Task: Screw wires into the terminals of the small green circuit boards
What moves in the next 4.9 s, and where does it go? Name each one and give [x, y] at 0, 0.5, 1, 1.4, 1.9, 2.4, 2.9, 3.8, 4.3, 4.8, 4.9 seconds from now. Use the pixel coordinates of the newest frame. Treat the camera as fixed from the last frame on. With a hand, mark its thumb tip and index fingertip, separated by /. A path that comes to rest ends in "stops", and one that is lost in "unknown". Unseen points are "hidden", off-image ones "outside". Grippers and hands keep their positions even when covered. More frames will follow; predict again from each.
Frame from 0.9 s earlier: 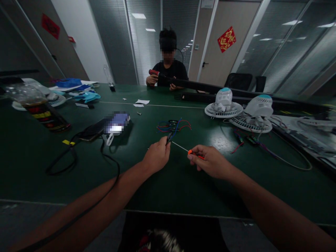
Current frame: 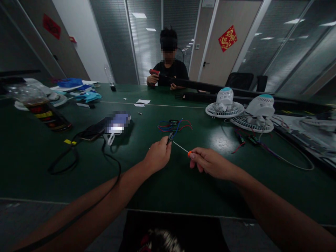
right hand: [189, 154]/[191, 164] [187, 156]/[188, 160] [187, 158]/[189, 156] [189, 153]/[192, 167] [187, 155]/[189, 160] [186, 157]/[188, 157] [188, 155]/[190, 164] [187, 153]/[189, 161] [187, 153]/[191, 164] [185, 157]/[188, 158] [186, 156]/[188, 159]

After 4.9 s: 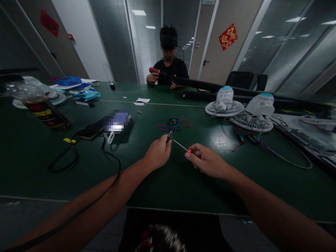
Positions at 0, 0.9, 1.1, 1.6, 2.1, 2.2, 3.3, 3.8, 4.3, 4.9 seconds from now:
orange and black screwdriver: [190, 151] [189, 152] [189, 152] [189, 153] [189, 152] [190, 151] [190, 151] [189, 147] [191, 141] [189, 140]
small green circuit board with wires: [170, 136] [170, 136] [170, 136] [170, 136] [169, 136] [170, 136] [170, 136] [173, 131] stops
left hand: [170, 141]/[171, 140] [170, 141]/[171, 140] [170, 141]/[171, 141] [170, 140]/[171, 141] [170, 140]/[172, 140] [170, 141]/[172, 141] [171, 141]/[172, 142] [172, 133]/[173, 136] [172, 133]/[172, 130] [172, 132]/[172, 131]
right hand: [185, 154]/[187, 157] [186, 155]/[188, 156] [185, 155]/[188, 156] [187, 153]/[190, 162] [185, 157]/[189, 154] [185, 154]/[188, 155] [185, 156]/[190, 152] [186, 150]/[190, 147] [189, 142]/[189, 141] [189, 142]/[188, 142]

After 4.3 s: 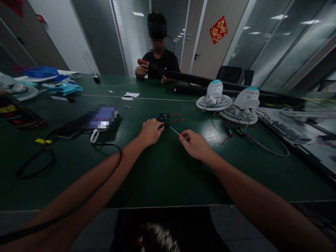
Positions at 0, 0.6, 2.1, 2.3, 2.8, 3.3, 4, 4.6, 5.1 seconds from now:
orange and black screwdriver: [181, 136] [179, 135] [236, 119] [228, 125] [214, 122] [178, 135] [187, 125] [191, 116] [192, 126]
small green circuit board with wires: [229, 132] [229, 132] [229, 132] [220, 132] [196, 135] [170, 137] [175, 147] stops
left hand: [162, 128]/[163, 125] [162, 128]/[162, 126] [176, 143]/[171, 146] [176, 143]/[171, 146] [176, 143]/[171, 146] [168, 141]/[168, 138] [173, 149]/[172, 140] [170, 147]/[171, 145] [170, 150]/[171, 147]
right hand: [180, 137]/[179, 136] [179, 137]/[178, 137] [229, 122]/[235, 126] [226, 127]/[233, 128] [212, 127]/[217, 133] [173, 139]/[177, 142] [186, 129]/[186, 127] [192, 123]/[192, 118] [195, 113]/[201, 108]

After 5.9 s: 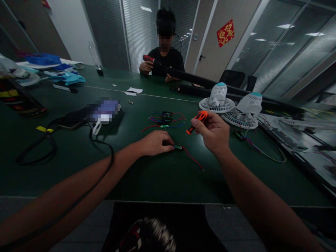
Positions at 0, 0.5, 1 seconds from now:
right hand: [190, 122]/[197, 114] [180, 118]/[190, 118] [181, 112]/[192, 122]

